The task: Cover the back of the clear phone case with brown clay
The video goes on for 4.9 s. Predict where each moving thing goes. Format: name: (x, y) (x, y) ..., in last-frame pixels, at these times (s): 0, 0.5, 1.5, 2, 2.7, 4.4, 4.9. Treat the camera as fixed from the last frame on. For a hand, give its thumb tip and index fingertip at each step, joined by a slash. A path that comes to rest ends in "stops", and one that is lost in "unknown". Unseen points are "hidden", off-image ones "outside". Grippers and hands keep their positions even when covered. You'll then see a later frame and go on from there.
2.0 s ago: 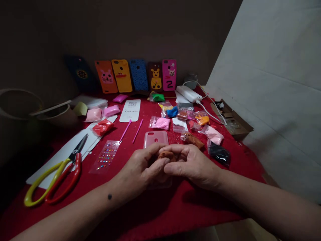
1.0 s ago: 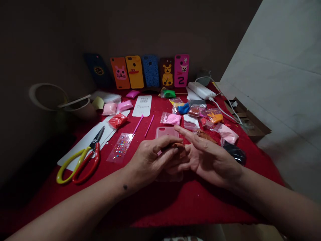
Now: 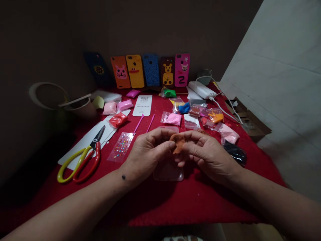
brown clay piece: (178, 143) (179, 144) (188, 148) (190, 149) (192, 150) hidden hidden
left hand: (179, 143)/(179, 136) (180, 145)/(179, 134) (182, 146)/(183, 148) (172, 134)/(174, 139) (182, 147)/(184, 135) unknown
right hand: (180, 146)/(175, 138) (180, 145)/(174, 133) (177, 148)/(171, 129) (189, 132)/(193, 155) (193, 126)/(174, 125) (263, 198)/(213, 149) unknown

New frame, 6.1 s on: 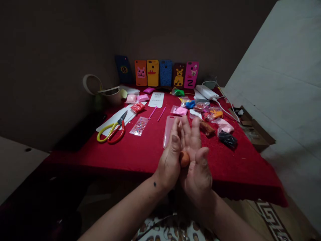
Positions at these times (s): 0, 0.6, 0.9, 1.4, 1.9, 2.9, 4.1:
brown clay piece: (185, 159) (183, 160) (185, 154) (177, 138) (172, 128) (177, 124) (179, 123)
left hand: (172, 133)/(178, 118) (174, 137)/(177, 122) (192, 151)/(196, 144) (176, 128)/(182, 120) (172, 131)/(179, 122) (176, 128)/(176, 124) (176, 121)/(178, 119)
right hand: (205, 143)/(194, 118) (203, 156)/(197, 122) (205, 143)/(215, 114) (187, 119)/(181, 114) (183, 125)/(177, 117) (180, 123)/(176, 120) (177, 124)/(175, 123)

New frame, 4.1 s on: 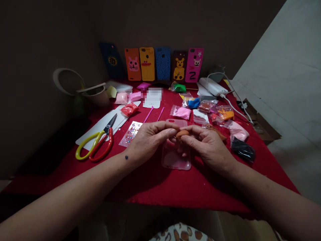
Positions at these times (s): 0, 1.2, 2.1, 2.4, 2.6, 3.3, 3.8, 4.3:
brown clay piece: (182, 135) (182, 139) (178, 136) (181, 134) (180, 138) (179, 136) (181, 137) (177, 141)
left hand: (179, 133)/(182, 129) (183, 138)/(182, 142) (182, 137)/(182, 136) (182, 136)/(179, 119) (182, 139)/(181, 129) (183, 137)/(184, 135) (185, 137)/(187, 136) (181, 131)/(181, 132)
right hand: (180, 137)/(177, 134) (184, 135)/(178, 134) (175, 147)/(177, 131) (178, 142)/(181, 133) (177, 146)/(177, 140) (178, 144)/(179, 149) (177, 145)/(177, 149) (175, 148)/(172, 144)

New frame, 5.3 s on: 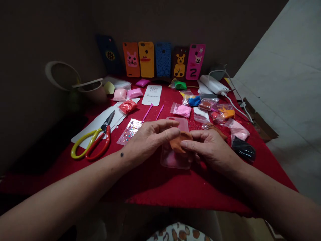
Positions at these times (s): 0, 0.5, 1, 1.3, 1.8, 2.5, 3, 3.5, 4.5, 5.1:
brown clay piece: (180, 142) (178, 141) (179, 144) (176, 148) (180, 147) (178, 145) stops
left hand: (183, 133)/(184, 131) (182, 129)/(184, 125) (185, 139)/(182, 133) (183, 135)/(179, 140) (184, 136)/(184, 127) (174, 137)/(177, 129) (175, 134)/(177, 127) (173, 133)/(177, 126) (173, 132)/(177, 127) (174, 129)/(176, 127)
right hand: (179, 144)/(179, 151) (177, 147)/(175, 143) (179, 144)/(180, 147) (179, 144)/(179, 146) (179, 147)/(179, 132) (181, 138)/(184, 138) (180, 135)/(183, 135) (183, 136)/(181, 137) (184, 137)/(182, 136) (187, 134)/(183, 135)

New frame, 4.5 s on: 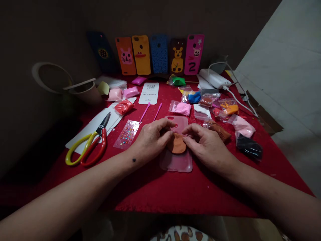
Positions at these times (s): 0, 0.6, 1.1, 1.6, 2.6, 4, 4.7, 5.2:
left hand: (172, 132)/(177, 126) (173, 130)/(175, 126) (173, 138)/(177, 138) (172, 134)/(175, 133) (175, 139)/(175, 132) (174, 132)/(176, 133) (171, 130)/(176, 132) (178, 143)/(177, 134)
right hand: (184, 137)/(182, 137) (187, 134)/(183, 135) (181, 154)/(171, 151) (186, 152)/(176, 152) (182, 159)/(173, 150) (173, 166)/(168, 147) (181, 164)/(175, 149) (183, 163)/(178, 148)

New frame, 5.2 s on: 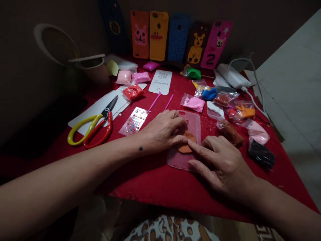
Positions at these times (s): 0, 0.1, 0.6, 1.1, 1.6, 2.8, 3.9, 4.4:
right hand: (191, 160)/(187, 144) (190, 162)/(187, 146) (196, 169)/(187, 150) (198, 168)/(190, 148) (199, 168)/(193, 146) (193, 169)/(193, 138) (197, 162)/(196, 134) (200, 178)/(193, 146)

